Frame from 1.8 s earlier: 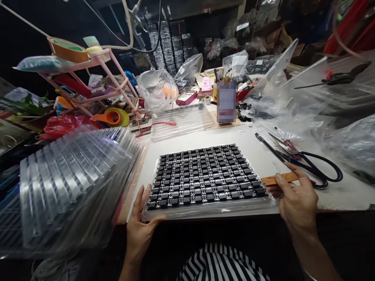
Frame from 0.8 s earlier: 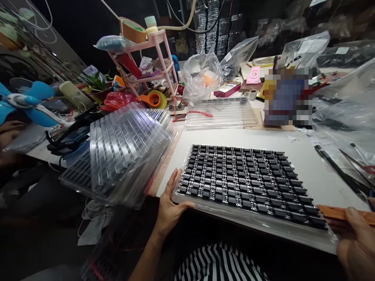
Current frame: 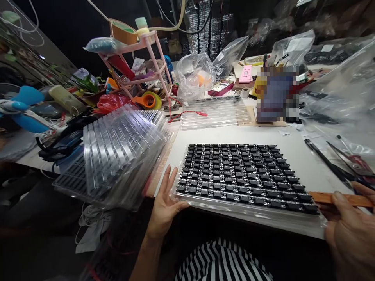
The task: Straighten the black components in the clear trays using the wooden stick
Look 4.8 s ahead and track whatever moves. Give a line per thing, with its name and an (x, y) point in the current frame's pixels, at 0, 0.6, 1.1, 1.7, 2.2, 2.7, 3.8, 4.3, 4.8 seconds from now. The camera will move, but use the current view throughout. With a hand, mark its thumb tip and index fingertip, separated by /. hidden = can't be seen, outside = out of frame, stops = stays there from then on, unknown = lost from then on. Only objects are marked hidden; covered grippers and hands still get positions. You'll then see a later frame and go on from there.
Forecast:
wooden stick: (341, 199) (340, 200) (340, 200) (337, 198) (333, 198) (321, 194) (330, 182) hidden hidden
left hand: (187, 198)/(169, 167) (169, 185)/(176, 170) (168, 184)/(182, 171) (172, 186)/(183, 171) (175, 186)/(186, 174) (173, 184)/(182, 170) (172, 173)/(165, 170) (169, 172)/(167, 164) (140, 145)/(151, 137)
right hand: (327, 192)/(355, 181) (328, 193)/(359, 183) (329, 194)/(358, 184) (346, 194)/(363, 185) (343, 194)/(359, 185) (328, 190)/(339, 180) (335, 185)/(340, 168) (319, 186)/(321, 165) unknown

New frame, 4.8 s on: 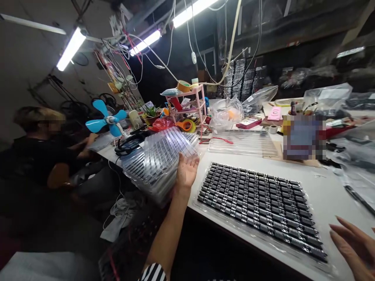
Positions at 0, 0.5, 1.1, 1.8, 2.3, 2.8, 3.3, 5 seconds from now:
clear tray of black components: (255, 203) (255, 203) (251, 202) (246, 197) (299, 274) outside outside hidden
clear ribbed plastic tray lid: (167, 150) (276, 209) (251, 199) (247, 195) (301, 274) hidden outside hidden
left hand: (182, 154)/(189, 150) (197, 170)/(201, 166) (203, 176)/(206, 171) (209, 174)/(209, 169) (257, 194)/(246, 186) outside outside (143, 185)/(148, 174)

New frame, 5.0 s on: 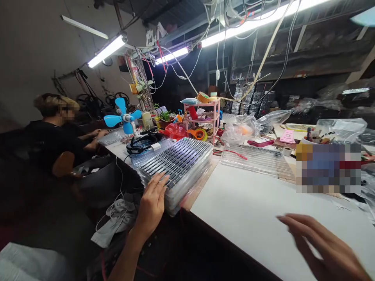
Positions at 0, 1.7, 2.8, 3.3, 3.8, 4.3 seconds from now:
clear tray of black components with green sticker: (176, 158) (211, 161) (275, 221) (271, 219) (270, 221) (276, 224)
clear ribbed plastic tray lid: hidden (211, 158) (276, 218) (272, 216) (271, 219) (276, 220)
left hand: (164, 187)/(169, 176) (169, 157)/(170, 150) (221, 195)/(221, 188) (220, 196)/(221, 189) (220, 197)/(221, 190) (220, 196)/(223, 192)
right hand: (280, 228)/(267, 215) (297, 175)/(288, 171) (352, 250)/(350, 245) (334, 236)/(303, 211) (316, 214)/(303, 205) (355, 254)/(351, 244)

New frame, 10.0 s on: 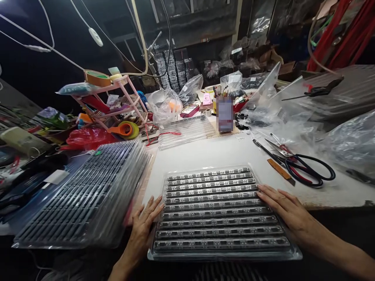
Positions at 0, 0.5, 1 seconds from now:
clear tray of black components with green sticker: (217, 215) (205, 162) (211, 182)
clear ribbed plastic tray lid: (217, 212) (205, 165) (211, 186)
left hand: (157, 223)/(164, 206) (149, 158)/(154, 164) (168, 175)/(164, 180)
right hand: (279, 215)/(262, 196) (251, 147)/(253, 156) (244, 171)/(250, 170)

